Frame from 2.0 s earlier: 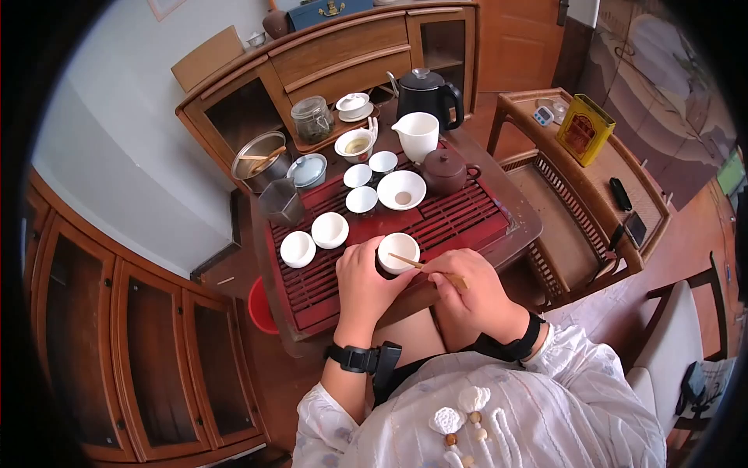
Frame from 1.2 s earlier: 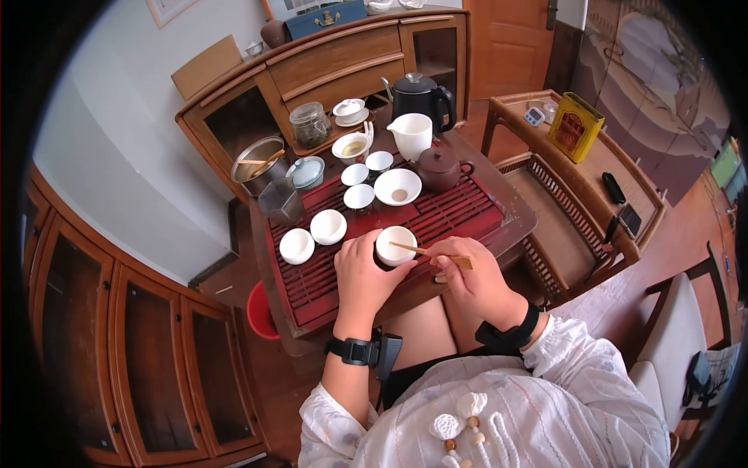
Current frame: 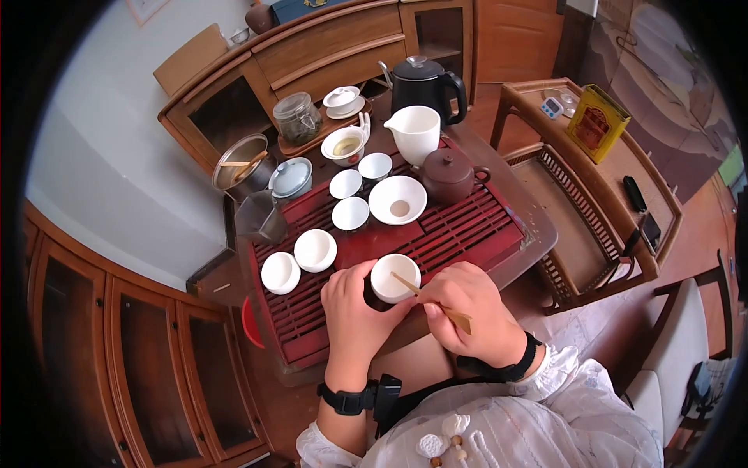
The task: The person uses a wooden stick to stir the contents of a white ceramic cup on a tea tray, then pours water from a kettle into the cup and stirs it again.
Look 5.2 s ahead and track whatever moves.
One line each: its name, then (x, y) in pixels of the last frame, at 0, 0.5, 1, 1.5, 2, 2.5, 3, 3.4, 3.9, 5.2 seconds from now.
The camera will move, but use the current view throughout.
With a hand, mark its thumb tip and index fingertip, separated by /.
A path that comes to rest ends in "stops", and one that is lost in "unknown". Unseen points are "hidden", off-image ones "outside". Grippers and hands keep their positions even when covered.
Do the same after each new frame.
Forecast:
wooden tea stick: (429, 301) (448, 288) (445, 285) (440, 284) (435, 285) (433, 278) (425, 268) (414, 277) stops
left hand: (407, 299)/(373, 259) (408, 303)/(377, 260) (410, 306)/(379, 262) (401, 307)/(365, 264) (396, 309)/(360, 262) (400, 302)/(358, 265) (395, 307)/(365, 261) stops
right hand: (423, 306)/(425, 301) (438, 297)/(440, 287) (441, 293)/(441, 290) (458, 317)/(439, 290) (457, 312)/(430, 291) (446, 304)/(429, 280) (449, 288)/(430, 274) (445, 292)/(428, 283) stops

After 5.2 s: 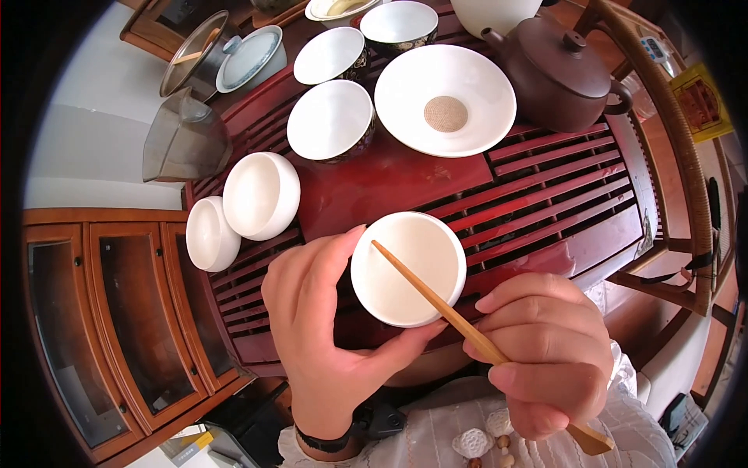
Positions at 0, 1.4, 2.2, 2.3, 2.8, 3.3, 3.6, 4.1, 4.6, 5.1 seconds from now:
left hand: (403, 316)/(356, 236) (427, 316)/(359, 236) (424, 315)/(357, 237) (423, 314)/(358, 236) (425, 315)/(360, 235) (412, 317)/(354, 236) (411, 318)/(354, 236) (404, 318)/(353, 236) (402, 317)/(354, 236) (398, 319)/(354, 236)
right hand: (547, 452)/(508, 370) (538, 454)/(507, 373) (530, 458)/(506, 375) (535, 455)/(506, 373) (530, 450)/(508, 372) (527, 448)/(507, 375) (527, 454)/(508, 375) (523, 451)/(508, 369) (530, 451)/(504, 369) (531, 450)/(510, 369)

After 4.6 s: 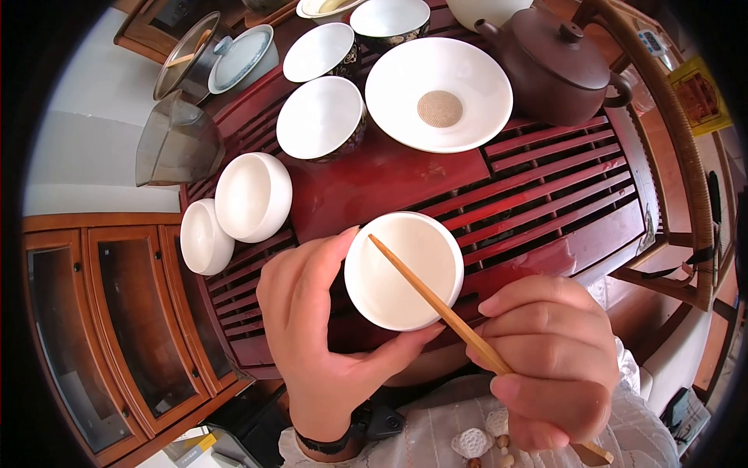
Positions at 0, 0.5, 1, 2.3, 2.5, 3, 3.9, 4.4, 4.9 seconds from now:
left hand: (400, 318)/(349, 237) (396, 320)/(348, 237) (401, 319)/(347, 239) (404, 319)/(344, 237) (401, 319)/(346, 237) (420, 317)/(353, 238) (421, 315)/(353, 238) (420, 318)/(351, 239) (408, 322)/(347, 239)
right hand: (530, 459)/(503, 374) (531, 458)/(510, 374) (529, 458)/(504, 374) (541, 464)/(517, 374) (537, 460)/(515, 371) (524, 450)/(508, 375) (478, 385)/(498, 384) (495, 410)/(511, 389) (514, 437)/(509, 387)

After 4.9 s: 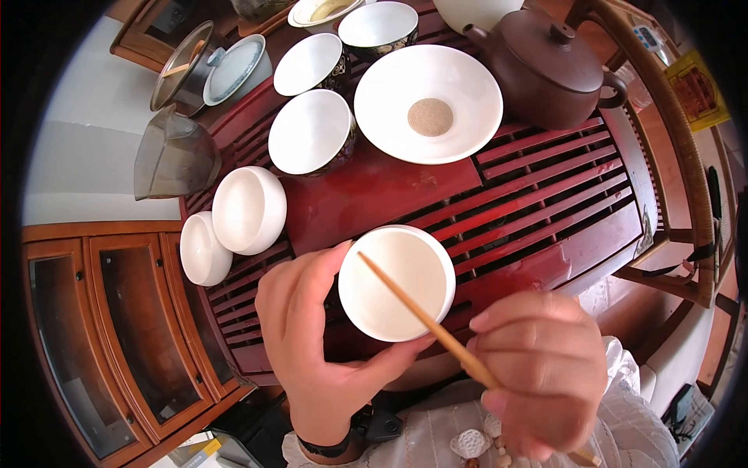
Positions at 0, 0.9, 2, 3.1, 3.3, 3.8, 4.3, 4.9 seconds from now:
wooden tea stick: (471, 362) (472, 361) (461, 369) (468, 354) (459, 367) (467, 375) (488, 367) (484, 363)
left hand: (403, 328)/(339, 250) (414, 327)/(346, 251) (418, 326)/(348, 252) (419, 329)/(323, 279) (421, 329)/(325, 282) (419, 327)/(327, 288) (421, 326)/(350, 262) (420, 327)/(333, 284)
right hand: (500, 445)/(496, 396) (495, 450)/(495, 397) (496, 449)/(493, 404) (502, 452)/(498, 396) (503, 454)/(494, 398) (511, 459)/(500, 406) outside/(521, 405) (487, 410)/(499, 396)

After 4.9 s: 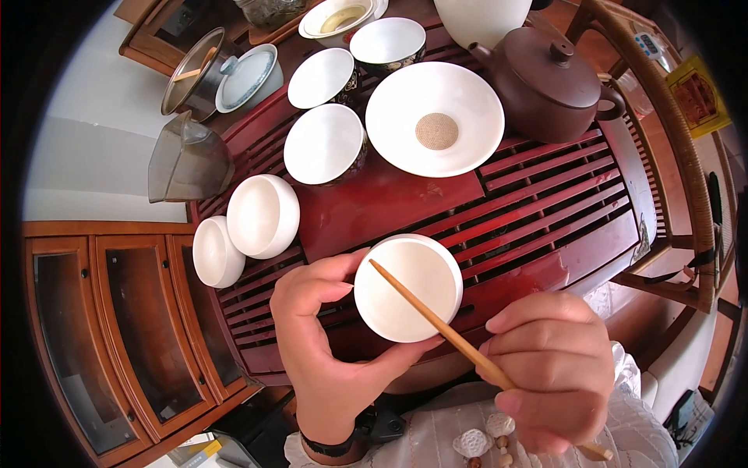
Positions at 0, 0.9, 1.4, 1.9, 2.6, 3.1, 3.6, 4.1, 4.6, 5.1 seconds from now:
wooden tea stick: (483, 362) (474, 423) (438, 454) (478, 455) (522, 393) (517, 382) (521, 398) (513, 387) (503, 364) (486, 367)
left hand: (424, 329)/(343, 287) (421, 322)/(360, 259) (423, 325)/(361, 272) (425, 323)/(368, 269) (427, 333)/(372, 265) (429, 336)/(374, 261) (433, 338)/(373, 267) (428, 337)/(373, 267) (421, 339)/(362, 267) (425, 339)/(362, 271)
right hand: (486, 406)/(496, 392) (439, 434)/(467, 426) (420, 459)/(425, 451) outside/(462, 456) (488, 423)/(514, 396) (501, 446)/(502, 383) (538, 467)/(515, 398) (543, 454)/(510, 390) (553, 466)/(523, 385) outside/(514, 394)

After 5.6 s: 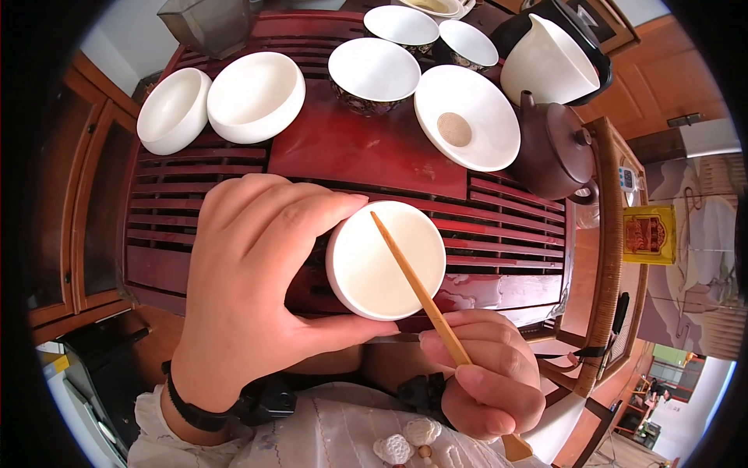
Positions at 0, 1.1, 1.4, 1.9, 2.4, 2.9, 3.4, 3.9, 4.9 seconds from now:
wooden tea stick: (449, 337) (454, 338) (457, 338) (446, 341) (445, 341) (445, 341) (442, 339) (459, 355) (442, 353)
left hand: (359, 314)/(350, 205) (356, 318)/(354, 196) (354, 320)/(338, 200) (351, 314)/(351, 199) (350, 315)/(352, 203) (350, 314)/(354, 204) (348, 312)/(354, 204) (347, 315)/(354, 206) (337, 309)/(356, 205)
right hand: (488, 451)/(462, 369) (513, 446)/(470, 369) (525, 440)/(479, 370) (514, 434)/(459, 365) (519, 435)/(468, 369) (519, 434)/(469, 369) (512, 429)/(456, 368) (545, 449)/(490, 387) (537, 439)/(489, 391)

